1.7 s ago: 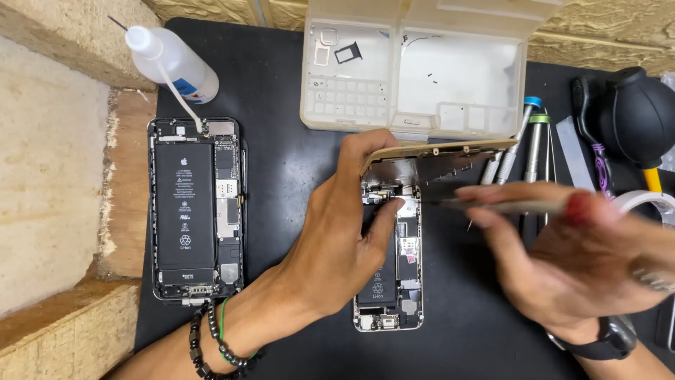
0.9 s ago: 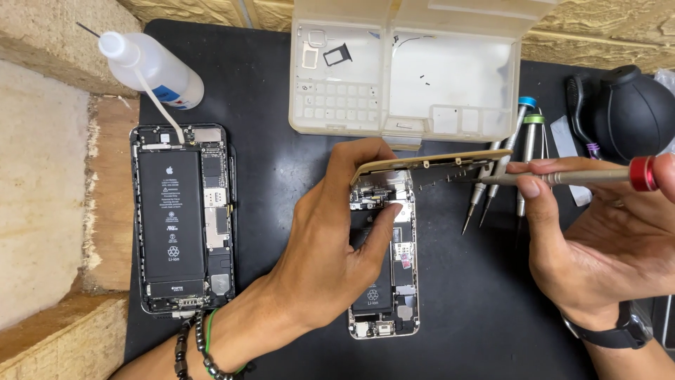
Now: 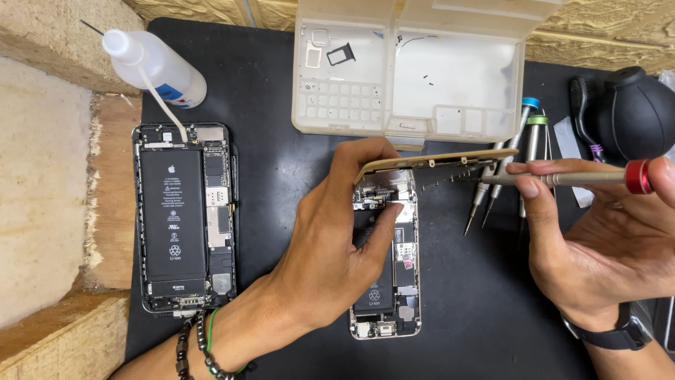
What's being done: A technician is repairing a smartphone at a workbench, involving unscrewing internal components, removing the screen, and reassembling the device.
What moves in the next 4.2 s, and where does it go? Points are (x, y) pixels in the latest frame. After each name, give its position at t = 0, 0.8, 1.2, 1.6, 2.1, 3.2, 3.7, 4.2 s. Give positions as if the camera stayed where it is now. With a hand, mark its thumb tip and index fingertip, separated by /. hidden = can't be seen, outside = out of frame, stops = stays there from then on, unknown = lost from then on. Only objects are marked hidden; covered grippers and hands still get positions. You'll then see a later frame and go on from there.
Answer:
silver screwdriver with red cap: (561, 179) (564, 202) (517, 224) (506, 223) (504, 230) (500, 214) (499, 209) (500, 205)
smartphone screen panel: (429, 169) (432, 166) (434, 166) (436, 166) (433, 165) (427, 156) stops
left hand: (394, 204)/(392, 159) (392, 206)/(392, 157) (383, 205)/(389, 156) (385, 210)/(390, 155) (391, 215)/(387, 155) (378, 205)/(390, 142) stops
right hand: (522, 169)/(634, 144) (525, 189)/(549, 219) (476, 211)/(586, 197) (470, 215)/(585, 217) (472, 220)/(596, 233) (474, 213)/(558, 174) (470, 209)/(513, 198) (473, 206)/(505, 208)

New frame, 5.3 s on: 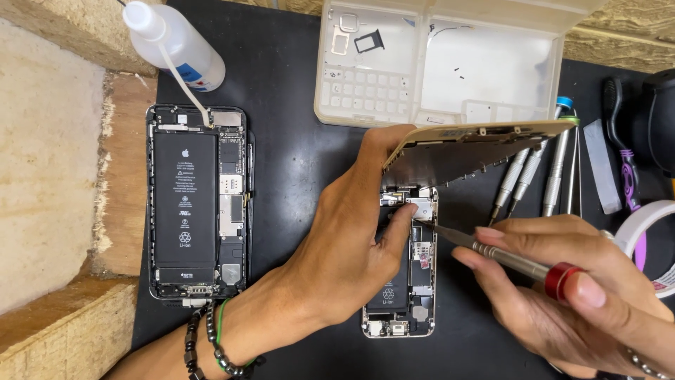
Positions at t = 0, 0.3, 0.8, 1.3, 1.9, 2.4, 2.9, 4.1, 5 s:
silver screwdriver with red cap: (506, 259) (499, 261) (492, 246) (506, 257) (512, 252) (584, 184) (578, 174) (568, 191) (591, 197)
smartphone screen panel: (462, 152) (462, 152) (455, 156) (446, 155) (441, 155) (443, 153) (442, 153) (444, 141) (441, 152)
left hand: (410, 207)/(422, 134) (414, 204)/(422, 134) (416, 207)/(422, 128) (385, 212)/(407, 114) (391, 214)/(400, 117) (408, 207)/(418, 169) (408, 208)/(419, 153) (464, 239)/(470, 217) (449, 230)/(468, 226)
right hand: (564, 277)/(494, 239) (539, 270)/(459, 239) (529, 255)/(456, 236) (440, 255)/(614, 274) (445, 249)/(619, 280) (544, 158)/(620, 194) (546, 144)/(576, 186) (562, 176)/outside (579, 185)/outside

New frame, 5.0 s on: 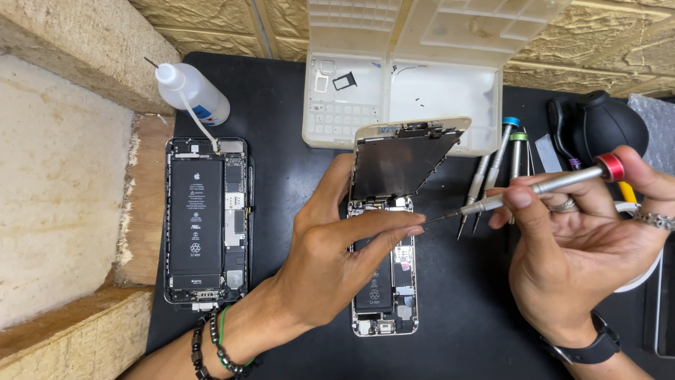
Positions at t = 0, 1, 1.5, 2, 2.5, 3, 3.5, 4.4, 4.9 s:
silver screwdriver with red cap: (529, 191) (529, 194) (529, 193) (528, 195) (530, 194) (500, 209) (490, 211) (466, 237) (463, 244)
left hand: (413, 222)/(423, 215) (414, 226)/(420, 211) (414, 225)/(419, 208) (412, 224)/(419, 214) (415, 228)/(419, 208) (386, 203)/(415, 203) (385, 208)/(411, 203) (372, 205)/(407, 204) (350, 216)/(395, 222)
right hand: (520, 182)/(621, 162) (514, 187)/(615, 170) (513, 187)/(617, 169) (512, 188)/(616, 170) (514, 187)/(619, 172) (468, 192)/(496, 223) (457, 192)/(492, 226) (457, 240)/(464, 209) (483, 244)/(490, 286)

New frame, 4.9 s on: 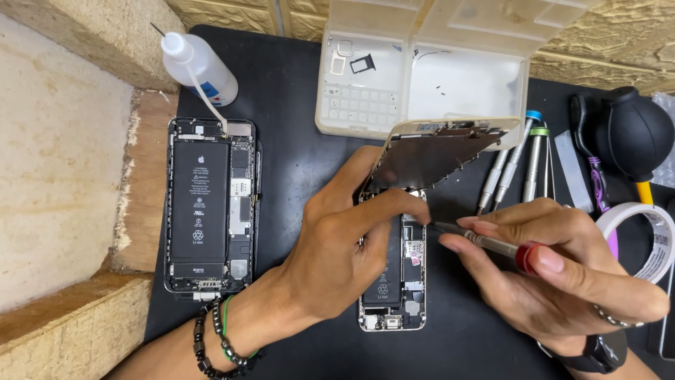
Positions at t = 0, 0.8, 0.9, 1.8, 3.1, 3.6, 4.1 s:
silver screwdriver with red cap: (487, 243) (491, 238) (491, 238) (556, 178) (547, 190) (549, 196) (553, 198)
left hand: (370, 209)/(422, 217) (382, 192)/(365, 171) (382, 189)/(371, 158) (395, 192)/(370, 148) (438, 230)/(444, 216) stops
right hand: (513, 244)/(511, 286) (485, 259)/(482, 235) (472, 265)/(533, 227) (531, 163)/(642, 164) (553, 175)/(638, 157) (551, 178)/(650, 169) (554, 182)/(661, 169)

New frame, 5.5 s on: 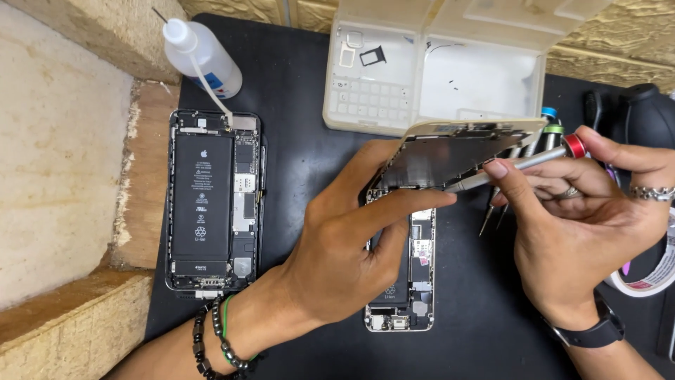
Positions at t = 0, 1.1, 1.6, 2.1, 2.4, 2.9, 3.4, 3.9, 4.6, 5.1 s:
silver screwdriver with red cap: (512, 169) (553, 186) (556, 188) (557, 189) (556, 187) (557, 188) (556, 184) (522, 201) (519, 198) (554, 179)
smartphone screen panel: (451, 153) (459, 167) (460, 165) (460, 166) (460, 167) (461, 167) (460, 161) stops
left hand: (389, 197)/(446, 192) (449, 223)/(447, 208) (450, 220)/(449, 210) (448, 219)/(449, 209) (449, 220)/(452, 208) (450, 223)/(452, 206) (431, 201)/(451, 195) (372, 194)/(436, 207) (382, 182)/(433, 212) (429, 207)/(434, 200)
right hand: (499, 153)/(568, 127) (561, 165)/(653, 153) (563, 168)/(661, 150) (560, 169)/(662, 154) (561, 166)/(662, 155) (560, 166)/(662, 153) (550, 163)/(658, 152) (487, 195)/(613, 197) (489, 197)/(605, 188) (561, 161)/(570, 197)

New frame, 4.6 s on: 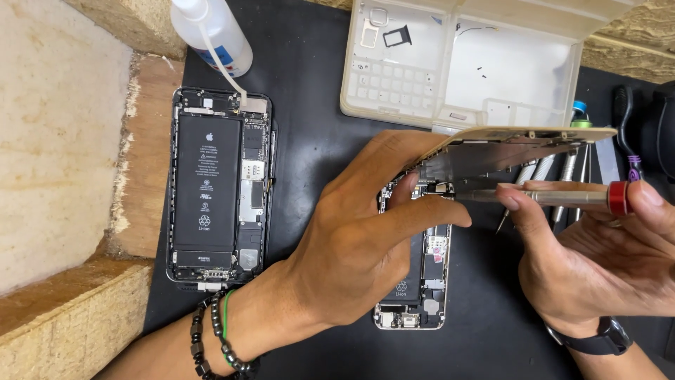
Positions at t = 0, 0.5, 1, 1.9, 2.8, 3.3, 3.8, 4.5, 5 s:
silver screwdriver with red cap: (543, 197) (581, 179) (582, 182) (586, 183) (550, 198) (540, 202) (533, 211) (494, 241) (504, 230)
smartphone screen panel: (501, 153) (495, 152) (501, 163) (502, 163) (501, 145) (500, 153) (504, 156) (503, 162) (506, 169)
left hand: (411, 177)/(465, 211) (455, 204)/(465, 199) (469, 214)/(467, 207) (474, 214)/(461, 209) (423, 180)/(426, 145) (418, 171)/(446, 116) (415, 168)/(451, 122) (418, 175)/(454, 131) (419, 180)/(457, 140)
right hand: (509, 195)/(639, 191) (590, 160)/(596, 198) (591, 161)/outside (599, 165)/outside (518, 196)/(663, 196) (507, 192)/(643, 203) (551, 215)/(543, 212) (470, 251)/(527, 249) (481, 237)/(557, 236)

